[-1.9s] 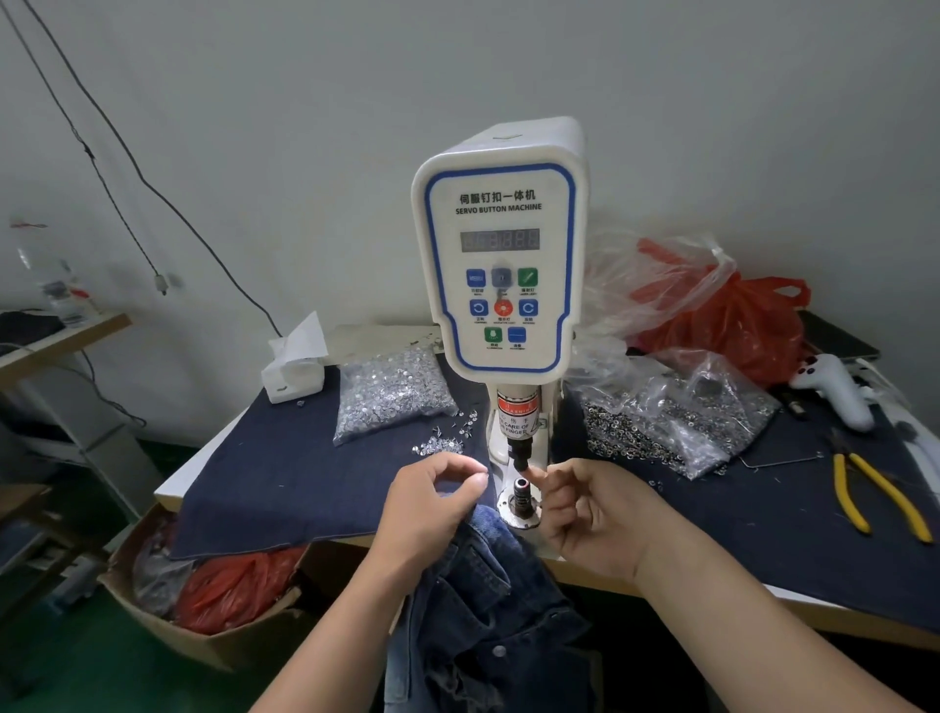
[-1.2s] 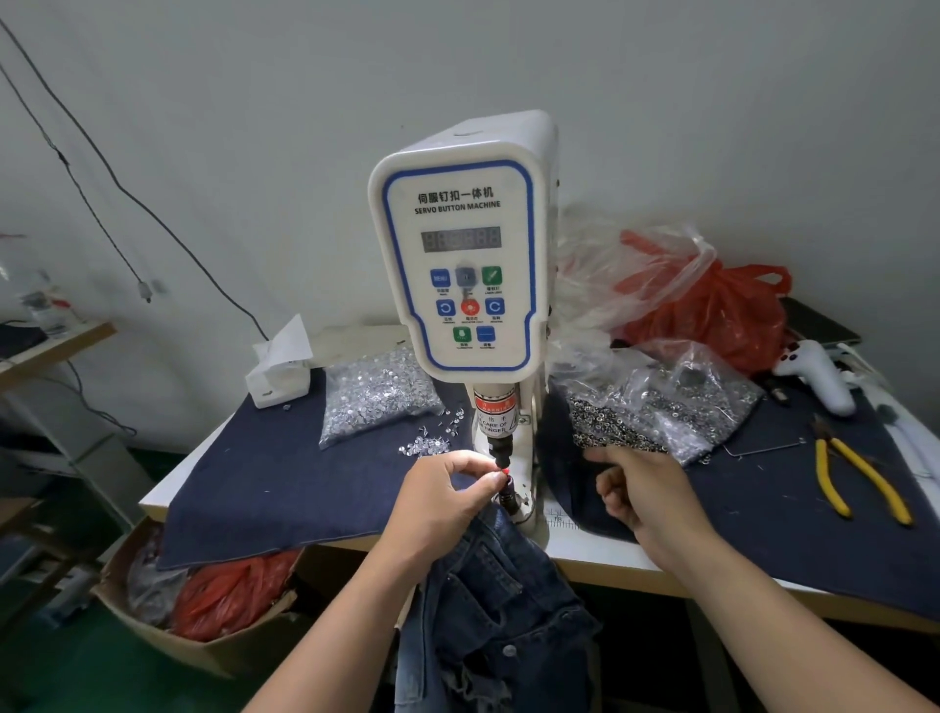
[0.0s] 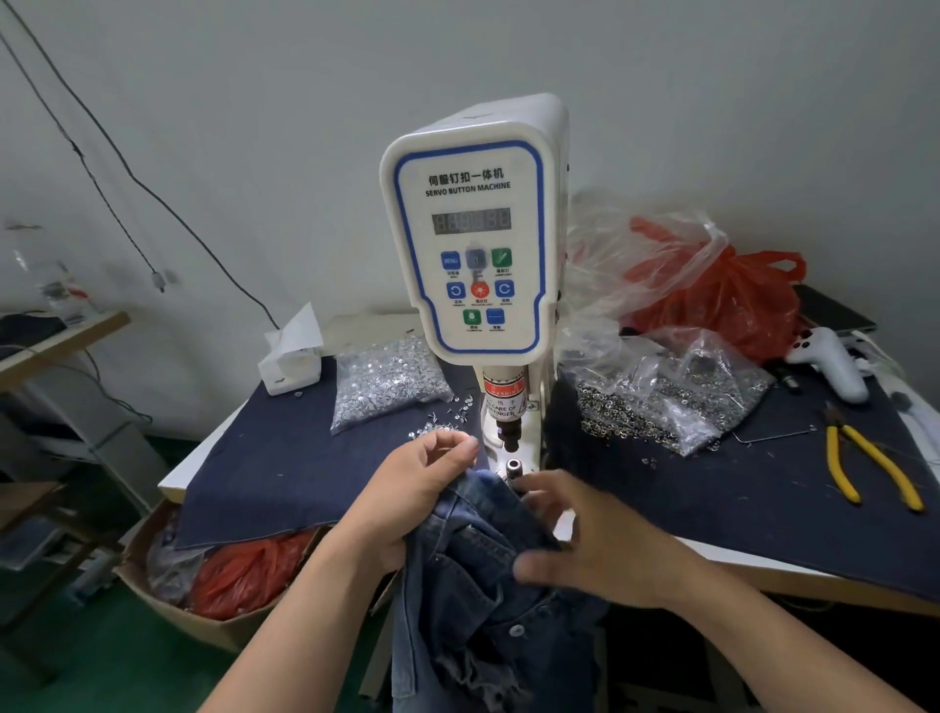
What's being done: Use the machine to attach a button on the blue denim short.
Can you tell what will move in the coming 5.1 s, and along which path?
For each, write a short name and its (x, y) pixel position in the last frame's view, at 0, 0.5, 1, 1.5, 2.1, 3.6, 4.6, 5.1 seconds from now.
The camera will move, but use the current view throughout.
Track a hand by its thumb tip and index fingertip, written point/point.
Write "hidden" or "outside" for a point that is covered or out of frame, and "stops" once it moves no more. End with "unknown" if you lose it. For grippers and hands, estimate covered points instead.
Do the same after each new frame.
blue denim shorts with NEW tag: (492, 603) (534, 607) (538, 561) (537, 551) (541, 559) stops
left hand: (481, 443)/(478, 451) (492, 544)/(496, 530) (488, 460)/(507, 450) (484, 445)/(497, 452) (482, 448)/(495, 450) (481, 454)/(493, 457) stops
right hand: (510, 564)/(511, 494) (547, 530)/(530, 529) (536, 453)/(569, 482) (533, 445)/(548, 479) (530, 445)/(547, 484) (531, 449)/(539, 482) (529, 448)/(542, 485) (530, 453)/(534, 484)

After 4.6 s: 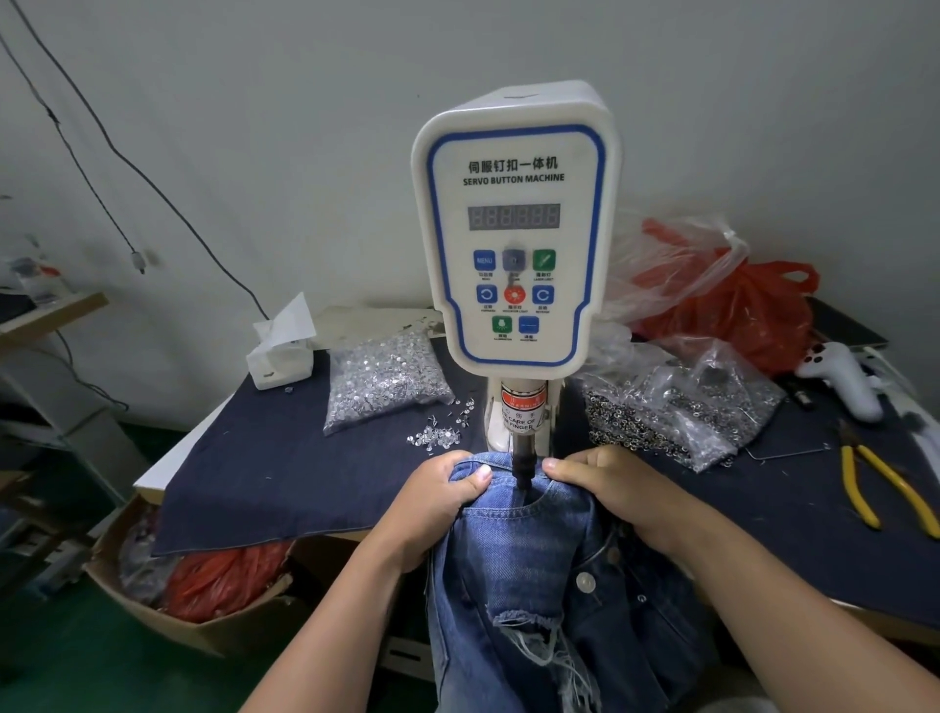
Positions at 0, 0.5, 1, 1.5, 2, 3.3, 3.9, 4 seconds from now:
blue denim shorts with NEW tag: (546, 584) (545, 584) (545, 618) (553, 657) (580, 662) (575, 641) (591, 658) (602, 670)
left hand: (491, 464)/(504, 467) (491, 468)/(506, 470) (513, 528)/(512, 521) (504, 575)/(489, 571) (510, 585)/(494, 640) (504, 528)/(506, 519) (537, 598)/(539, 572) (521, 568)/(514, 555)
right hand: (542, 462)/(551, 499) (543, 467)/(544, 499) (558, 558)/(552, 556) (594, 552)/(622, 568) (616, 589)/(644, 589) (618, 544)/(583, 541) (612, 569)/(657, 590) (613, 550)/(620, 629)

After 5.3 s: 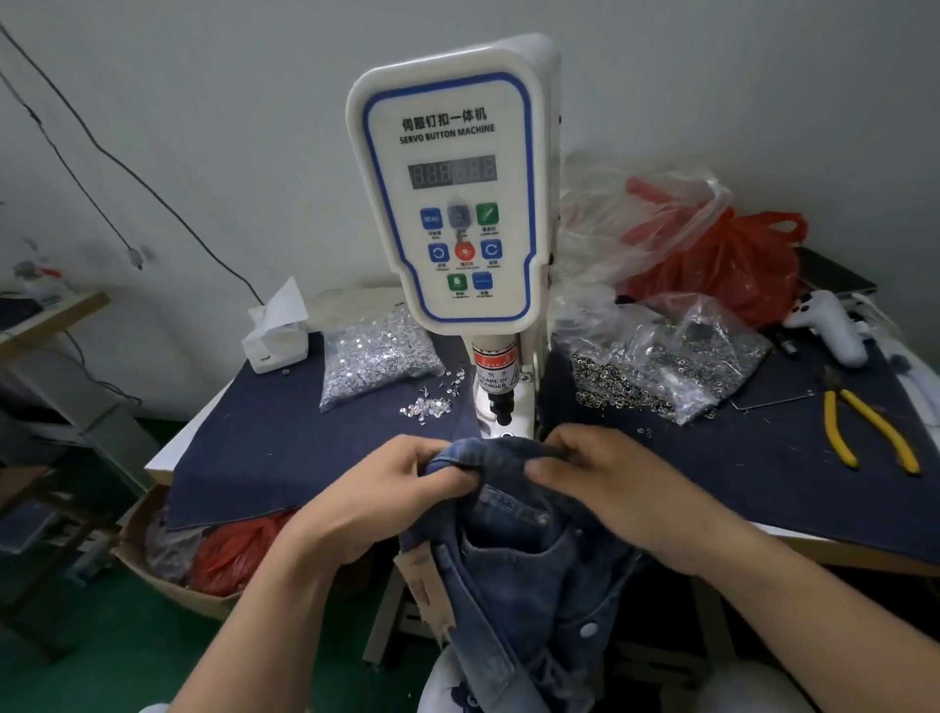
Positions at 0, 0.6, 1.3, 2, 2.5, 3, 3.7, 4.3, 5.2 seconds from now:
blue denim shorts with NEW tag: (521, 573) (506, 556) (461, 534) (459, 536) (457, 541) (440, 556) (499, 567) (509, 568) (546, 573)
left hand: (476, 475)/(490, 476) (439, 432)/(470, 455) (433, 406)/(421, 407) (415, 394)/(419, 403) (420, 406)/(423, 411) (423, 436)/(414, 431) (493, 429)/(493, 426) (510, 433)/(512, 426) (488, 505)/(506, 499)
right hand: (525, 462)/(552, 481) (635, 380)/(631, 394) (641, 378)/(634, 390) (609, 402)/(609, 397) (543, 410)/(554, 426) (505, 422)/(504, 436) (539, 413)/(516, 431) (576, 426)/(552, 441) (532, 471)/(558, 495)

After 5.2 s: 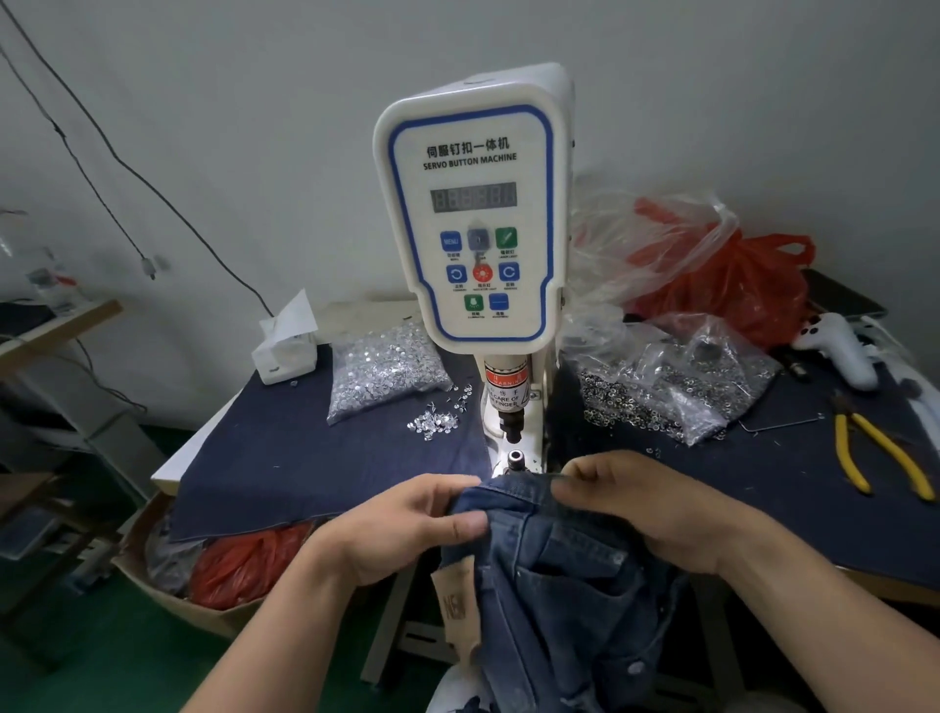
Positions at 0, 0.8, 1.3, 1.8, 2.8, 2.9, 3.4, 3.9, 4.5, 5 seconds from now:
blue denim shorts with NEW tag: (555, 595) (550, 560) (567, 554) (572, 559) (571, 560) (570, 557) (569, 558) (573, 562) (560, 578) (559, 594)
left hand: (497, 524)/(514, 519) (483, 449)/(498, 451) (485, 442)/(506, 451) (487, 441)/(502, 456) (485, 446)/(501, 453) (485, 446)/(503, 452) (487, 447)/(503, 456) (488, 445)/(507, 453) (490, 467)/(511, 485) (527, 472)/(546, 493)
right hand: (542, 491)/(567, 516) (539, 448)/(536, 471) (543, 449)/(539, 473) (548, 448)/(544, 472) (546, 450)/(540, 473) (546, 450)/(542, 474) (548, 449)/(542, 472) (546, 445)/(539, 470) (544, 485)/(544, 511) (565, 544)/(559, 535)

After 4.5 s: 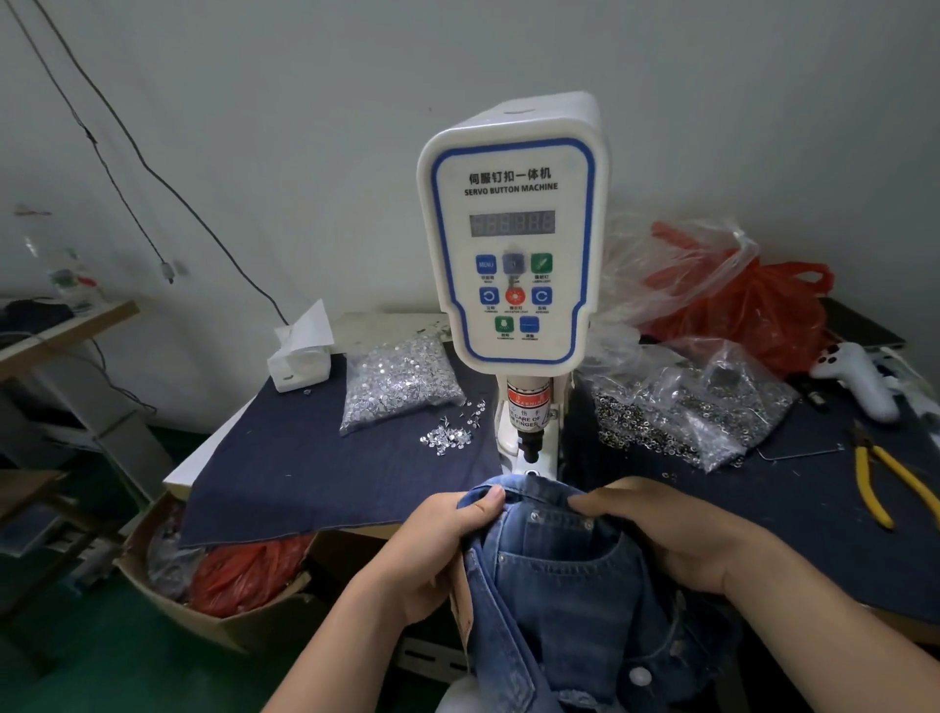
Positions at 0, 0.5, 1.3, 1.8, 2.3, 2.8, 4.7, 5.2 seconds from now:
blue denim shorts with NEW tag: (576, 603) (578, 620) (609, 647) (643, 655) (640, 648) (654, 694) (598, 712) (554, 610)
left hand: (507, 485)/(527, 504) (548, 493)/(565, 515) (527, 483)/(555, 516) (555, 535)/(580, 512) (562, 534)/(593, 545) (575, 576)/(630, 540) (386, 681)/(343, 619) (375, 543)/(359, 539)
right hand: (562, 506)/(561, 532) (586, 569)/(578, 558) (655, 501)/(646, 427) (647, 493)/(614, 489) (665, 472)/(621, 476) (634, 571)/(604, 483) (698, 648)/(705, 587) (738, 560)/(709, 515)

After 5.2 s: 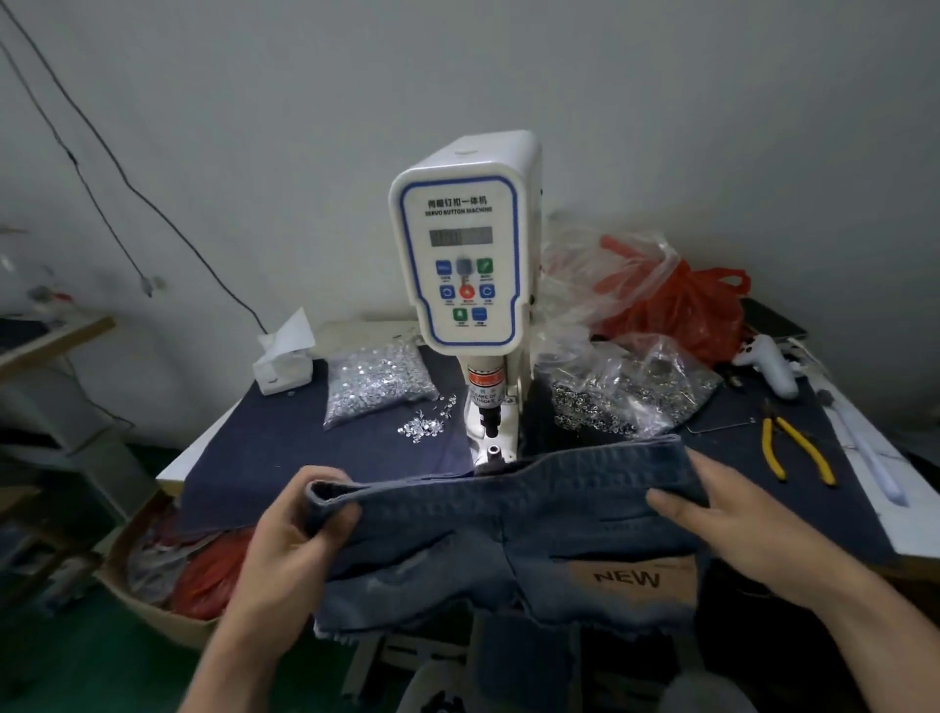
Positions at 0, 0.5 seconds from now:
blue denim shorts with NEW tag: (507, 544) (511, 565)
left hand: (360, 501)/(346, 498) (395, 450)/(446, 456)
right hand: (647, 496)/(627, 464) (544, 458)/(539, 447)

